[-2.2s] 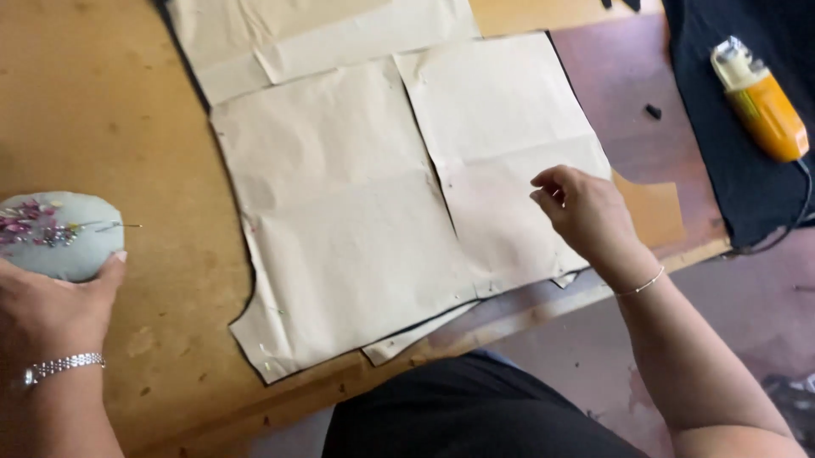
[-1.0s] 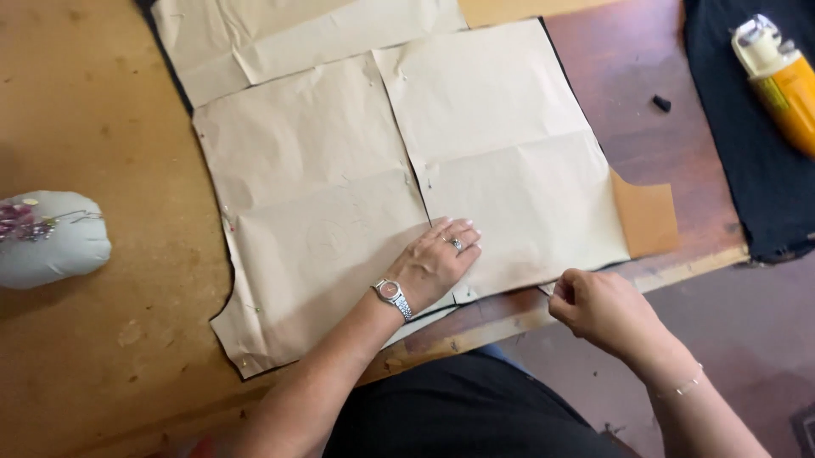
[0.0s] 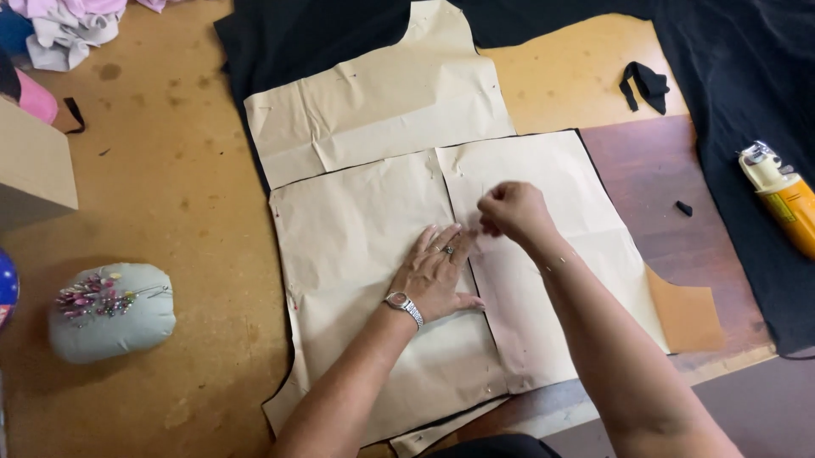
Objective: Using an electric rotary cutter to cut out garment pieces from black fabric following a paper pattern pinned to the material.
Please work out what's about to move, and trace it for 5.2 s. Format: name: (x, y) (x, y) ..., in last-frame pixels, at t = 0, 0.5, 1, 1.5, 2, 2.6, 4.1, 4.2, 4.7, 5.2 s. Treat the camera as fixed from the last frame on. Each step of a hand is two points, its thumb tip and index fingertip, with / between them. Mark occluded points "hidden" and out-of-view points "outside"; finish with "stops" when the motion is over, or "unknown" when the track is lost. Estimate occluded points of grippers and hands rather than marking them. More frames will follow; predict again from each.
left hand: (484, 308)/(473, 232) (481, 306)/(468, 236) (404, 247)/(406, 248) (218, 341)/(230, 337) outside/(120, 433) (274, 330)/(272, 314) (311, 338)/(282, 289) (310, 360)/(308, 354) (316, 418)/(313, 425) (306, 423)/(310, 415)
right hand: (480, 208)/(481, 218) (461, 197)/(467, 211) (416, 262)/(425, 252) (210, 359)/(213, 352) (86, 322)/(104, 328) (277, 225)/(292, 228) (324, 342)/(337, 332) (324, 346)/(336, 334) (326, 340)/(338, 325) (322, 346)/(331, 336)

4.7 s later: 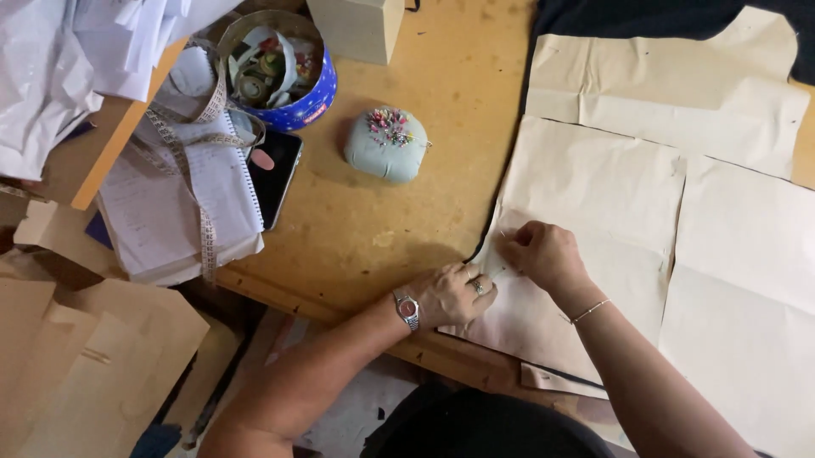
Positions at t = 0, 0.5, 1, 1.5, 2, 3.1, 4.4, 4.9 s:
left hand: (491, 292)/(481, 297) (478, 292)/(480, 290) (365, 139)/(368, 133) (366, 155)/(371, 139) (440, 328)/(447, 321) (370, 156)/(371, 151) (671, 175)/(662, 181) (672, 172)/(667, 176)
right hand: (507, 249)/(516, 245) (504, 251)/(510, 249) (416, 139)/(406, 135) (406, 144)/(400, 130) (509, 285)/(514, 275) (428, 194)/(424, 195) (658, 267)/(662, 279) (665, 261)/(660, 279)

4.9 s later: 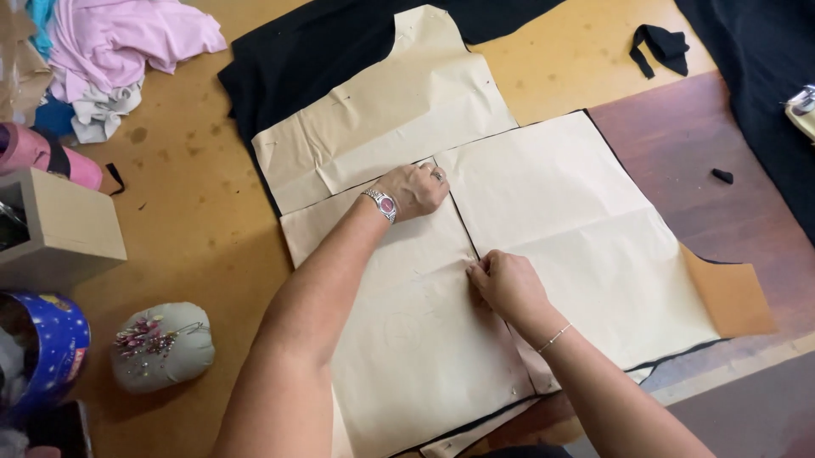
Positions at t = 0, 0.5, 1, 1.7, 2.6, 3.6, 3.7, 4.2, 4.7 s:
left hand: (434, 182)/(433, 187) (388, 224)/(390, 232) (98, 415)/(94, 421) (120, 381)/(117, 386) (517, 401)/(513, 402) (306, 405)/(312, 397) (217, 403)/(218, 401) (147, 362)/(132, 358) (170, 406)/(172, 394)
right hand: (469, 271)/(480, 284) (454, 289)/(461, 289) (219, 350)/(209, 342) (160, 363)/(149, 353) (542, 387)/(558, 390) (462, 397)/(459, 392) (378, 394)/(373, 389) (145, 341)/(139, 351) (343, 374)/(347, 356)

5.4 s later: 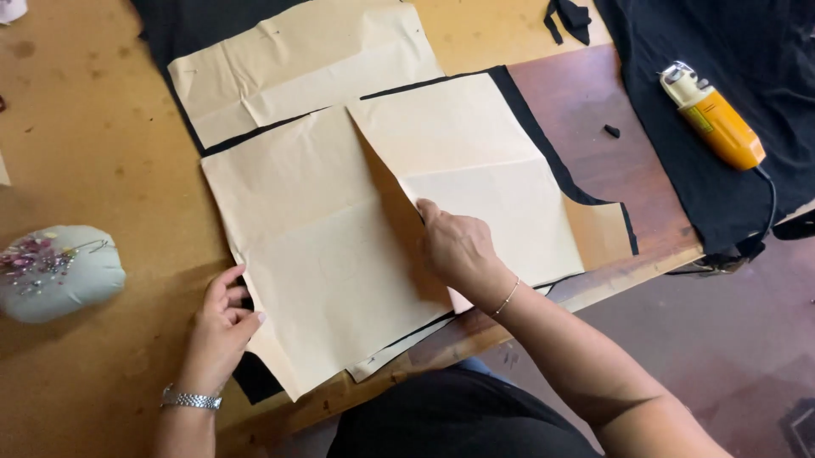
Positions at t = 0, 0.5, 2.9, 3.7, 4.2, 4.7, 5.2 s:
beige paper pattern piece: (312, 248) (312, 306) outside outside outside hidden hidden
beige paper pattern piece with brown tab: (478, 184) (376, 211) outside outside outside stops
pink oval tailor's chalk: outside outside outside outside (82, 340) (242, 288) (383, 243)
left hand: (258, 316)/(242, 269) (276, 320)/(269, 281) unknown
right hand: (435, 235)/(425, 214) (341, 277)/(313, 250) unknown

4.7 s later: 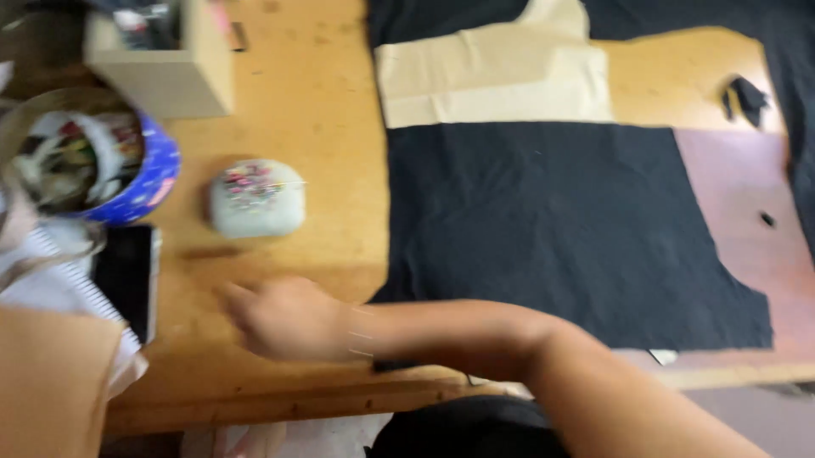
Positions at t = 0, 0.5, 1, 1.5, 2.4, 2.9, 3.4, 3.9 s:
cut black fabric piece: (554, 229) (554, 229) (554, 229) (554, 229) (576, 234) (551, 238) (498, 231) (494, 221)
pink oval tailor's chalk: (422, 260) (559, 254) (561, 295) (593, 268) (581, 246) (572, 230) (558, 273) (499, 218)
left hand: (312, 416)/(305, 395) (564, 253)/(554, 195) (580, 231)/(568, 180) (563, 319)/(556, 233) (385, 322)/(373, 315) (401, 320)/(395, 283) (413, 317)/(392, 276) (496, 276)/(475, 190)
right hand: (248, 324)/(247, 303) (549, 262)/(560, 253) (554, 304)/(558, 298) (593, 275)/(584, 276) (740, 311)/(746, 308) (563, 275)/(547, 254) (549, 295)/(538, 283) (487, 243)/(497, 237)

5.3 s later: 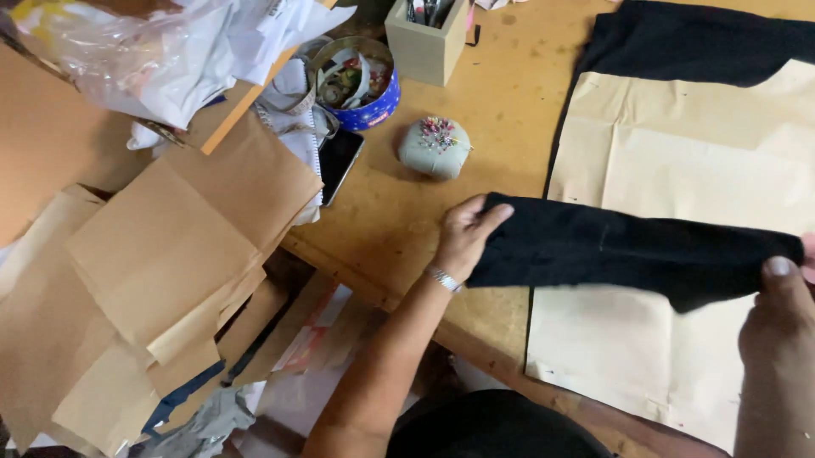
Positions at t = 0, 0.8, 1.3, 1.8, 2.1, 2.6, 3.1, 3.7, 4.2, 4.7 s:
cut black fabric piece: (630, 252) (359, 247) stops
pink oval tailor's chalk: hidden (530, 284) (479, 216) (468, 194) (468, 194) (468, 194) (468, 194) (468, 194) (468, 194) hidden
left hand: (505, 210)/(500, 214) (417, 239)/(393, 202) (441, 250)/(416, 206) (501, 267)/(497, 234) (577, 275)/(573, 249) (576, 229)/(571, 229) (578, 208)/(582, 205) (518, 188)/(522, 187) (419, 149)/(422, 143) (421, 160)/(426, 147)
right hand: (774, 266)/(794, 248) (535, 295)/(530, 291) (481, 218)/(488, 213) (571, 236)/(577, 226) (567, 222)/(575, 217) (657, 239)/(665, 238) (690, 233)/(699, 236) (693, 232)/(691, 234) (478, 172)/(483, 168) (460, 151)/(449, 142)

